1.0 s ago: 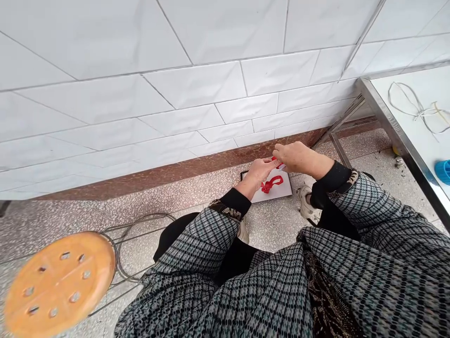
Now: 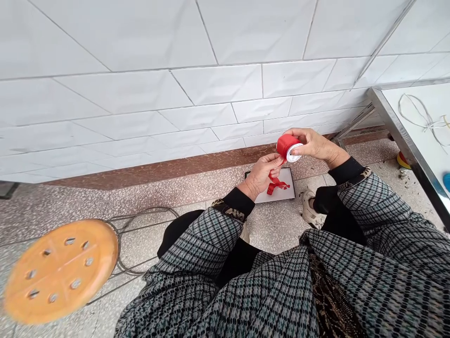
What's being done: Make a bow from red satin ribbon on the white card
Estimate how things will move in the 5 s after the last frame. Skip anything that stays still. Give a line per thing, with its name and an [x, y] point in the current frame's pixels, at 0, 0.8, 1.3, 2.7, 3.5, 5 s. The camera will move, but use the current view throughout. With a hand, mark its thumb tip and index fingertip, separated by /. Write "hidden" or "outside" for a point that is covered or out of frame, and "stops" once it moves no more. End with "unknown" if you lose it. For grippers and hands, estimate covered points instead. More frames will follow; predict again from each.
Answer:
red satin ribbon spool: [288, 147] [282, 155] [286, 149] [296, 135] [297, 148] [296, 157]
left hand: [287, 159]/[281, 162] [280, 149]/[280, 160] [282, 154]/[281, 160] [280, 159]/[274, 166] [295, 158]/[296, 163] [290, 172]/[288, 169]
right hand: [289, 156]/[283, 144] [281, 166]/[277, 152] [286, 156]/[279, 144] [293, 137]/[289, 133] [301, 157]/[287, 142] [295, 166]/[290, 156]

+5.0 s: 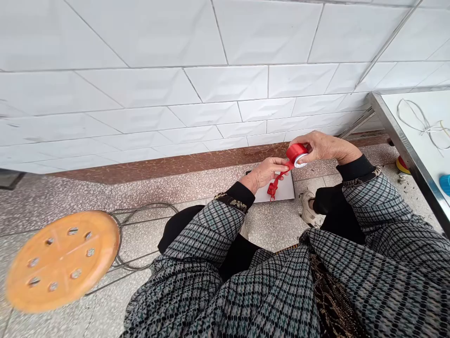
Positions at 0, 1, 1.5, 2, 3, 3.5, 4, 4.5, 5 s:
red satin ribbon spool: [297, 155] [286, 168] [285, 155] [289, 151] [298, 152] [350, 30] hidden hidden hidden
left hand: [291, 170]/[289, 168] [295, 164]/[281, 169] [283, 153]/[283, 159] [282, 152]/[287, 159] [293, 165]/[293, 160] [336, 67]/[322, 66] unknown
right hand: [297, 164]/[292, 154] [291, 172]/[286, 166] [286, 164]/[279, 150] [292, 160]/[283, 148] [296, 163]/[292, 154] [349, 61]/[359, 31] unknown

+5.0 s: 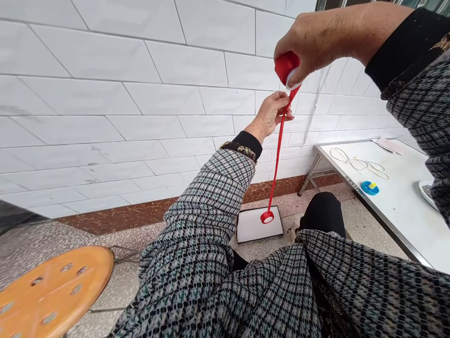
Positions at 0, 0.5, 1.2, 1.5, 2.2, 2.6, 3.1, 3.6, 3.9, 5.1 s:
red satin ribbon spool: [288, 69] [287, 75] [289, 93] [286, 127] [272, 167] [266, 175] [263, 170] [268, 174] [272, 179] [267, 168]
left hand: [292, 96]/[289, 98] [293, 105]/[291, 108] [289, 117]/[286, 120] [285, 141]/[279, 146] [271, 163]/[264, 173] [269, 168]/[262, 176] [260, 168]/[260, 179] [267, 177]/[266, 180] [267, 173]/[263, 185] [264, 173]/[265, 177]
right hand: [289, 84]/[286, 68] [288, 91]/[283, 73] [291, 109]/[285, 91] [289, 137]/[287, 130] [278, 169]/[274, 168] [271, 174]/[268, 175] [264, 173]/[260, 167] [268, 179]/[264, 172] [271, 185]/[268, 180] [267, 171]/[262, 165]

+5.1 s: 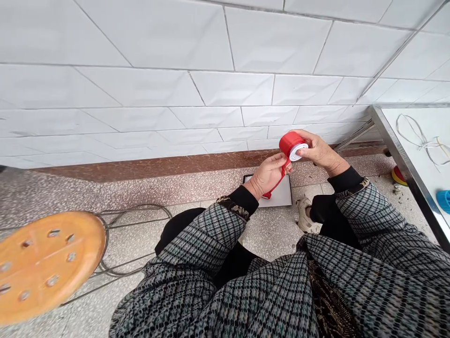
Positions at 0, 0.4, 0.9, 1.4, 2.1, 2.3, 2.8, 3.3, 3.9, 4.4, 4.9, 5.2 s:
red satin ribbon spool: [293, 146] [295, 150] [291, 164] [284, 156] [291, 151] [290, 154] [290, 165] [286, 170] [293, 153] [293, 159] [286, 169] [284, 154]
left hand: [288, 155]/[288, 159] [290, 160]/[287, 163] [288, 157]/[284, 170] [279, 149]/[284, 156] [289, 168]/[289, 167] [286, 171]/[287, 170] unknown
right hand: [294, 154]/[284, 136] [294, 162]/[284, 141] [290, 169]/[281, 160] [285, 166]/[277, 149] [292, 163]/[283, 144] [292, 167]/[282, 150] [291, 173]/[283, 169] [288, 172]/[270, 156] [294, 165]/[284, 148] [293, 172]/[285, 159] [287, 175]/[278, 164] [286, 167]/[278, 150]

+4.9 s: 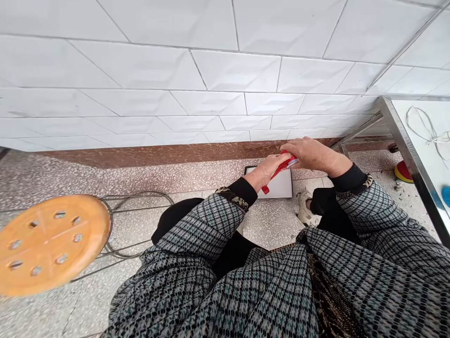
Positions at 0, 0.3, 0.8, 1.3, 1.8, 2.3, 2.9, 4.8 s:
red satin ribbon spool: [289, 160] [288, 144] [299, 141] [299, 141] [303, 141] [301, 143] [296, 145] [293, 155]
left hand: [293, 152]/[291, 158] [283, 140]/[291, 145] [290, 151]/[292, 155] [289, 155]/[288, 154] [295, 152]/[293, 154] [297, 158]/[294, 158] [292, 152]/[288, 155] [294, 150]/[295, 156]
right hand: [290, 167]/[281, 155] [289, 157]/[282, 140] [301, 154]/[295, 139] [301, 155]/[296, 139] [306, 157]/[298, 139] [304, 157]/[293, 139] [299, 157]/[291, 140] [294, 165]/[281, 155]

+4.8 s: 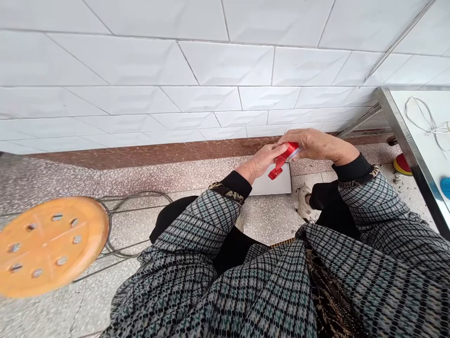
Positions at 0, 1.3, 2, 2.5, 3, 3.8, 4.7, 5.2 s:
red satin ribbon spool: [290, 150] [291, 139] [288, 144] [292, 136] [289, 150] [286, 157] [269, 142] [258, 156]
left hand: [290, 145]/[292, 152] [290, 148]/[288, 149] [283, 140]/[289, 145] [291, 146]/[288, 151] [285, 143]/[287, 150] [286, 149]/[287, 151] [263, 140]/[272, 142] [254, 157]/[261, 158]
right hand: [291, 161]/[277, 151] [293, 151]/[283, 131] [291, 152]/[280, 137] [295, 147]/[286, 131] [288, 155]/[280, 148] [288, 158]/[273, 153] [270, 174]/[275, 164] [270, 183]/[267, 173]

